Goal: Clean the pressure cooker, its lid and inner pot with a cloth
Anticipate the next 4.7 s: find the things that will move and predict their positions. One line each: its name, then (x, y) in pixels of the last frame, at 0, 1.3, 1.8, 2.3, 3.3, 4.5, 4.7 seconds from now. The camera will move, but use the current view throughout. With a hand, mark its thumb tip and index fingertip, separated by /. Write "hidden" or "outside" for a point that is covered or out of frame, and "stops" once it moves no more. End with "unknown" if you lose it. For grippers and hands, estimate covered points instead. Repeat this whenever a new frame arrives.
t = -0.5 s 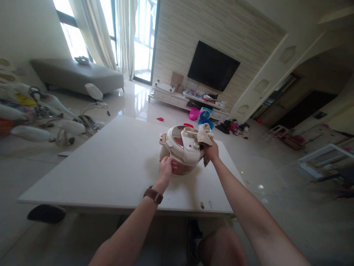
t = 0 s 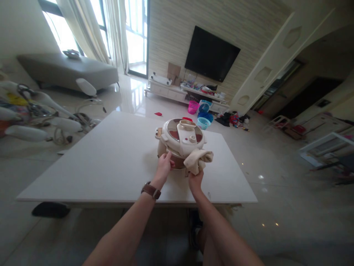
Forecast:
beige patterned cloth: (197, 160) (197, 164) (186, 170) (197, 164) (197, 150) (199, 161) (199, 161)
right hand: (191, 167)/(192, 162) (198, 162)/(197, 161) (187, 167)/(185, 166) (200, 161)/(199, 158) (191, 158)/(196, 150) (196, 159)/(194, 159) (195, 159)/(194, 159)

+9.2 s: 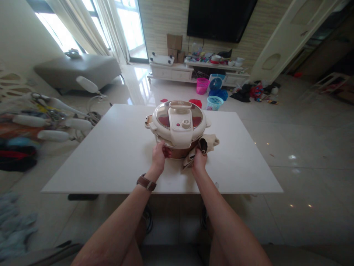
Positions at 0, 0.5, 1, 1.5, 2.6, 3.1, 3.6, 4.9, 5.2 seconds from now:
left hand: (164, 139)/(166, 147) (164, 138)/(166, 147) (164, 139)/(166, 148) (164, 139)/(166, 147) (164, 139)/(166, 147) (165, 139)/(165, 147) (164, 139)/(166, 148) (193, 145)/(193, 151) (193, 145)/(192, 152)

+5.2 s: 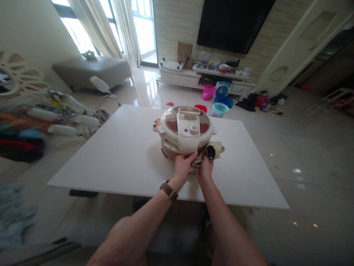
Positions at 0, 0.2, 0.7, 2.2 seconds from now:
cream and brown pressure cooker: (185, 134) (184, 135) (172, 141) (169, 141)
left hand: (199, 152)/(197, 158) (196, 154)/(195, 158) (153, 160)/(151, 163) (149, 159)/(147, 152)
right hand: (203, 154)/(203, 154) (204, 154)/(203, 153) (210, 153)/(211, 151) unknown

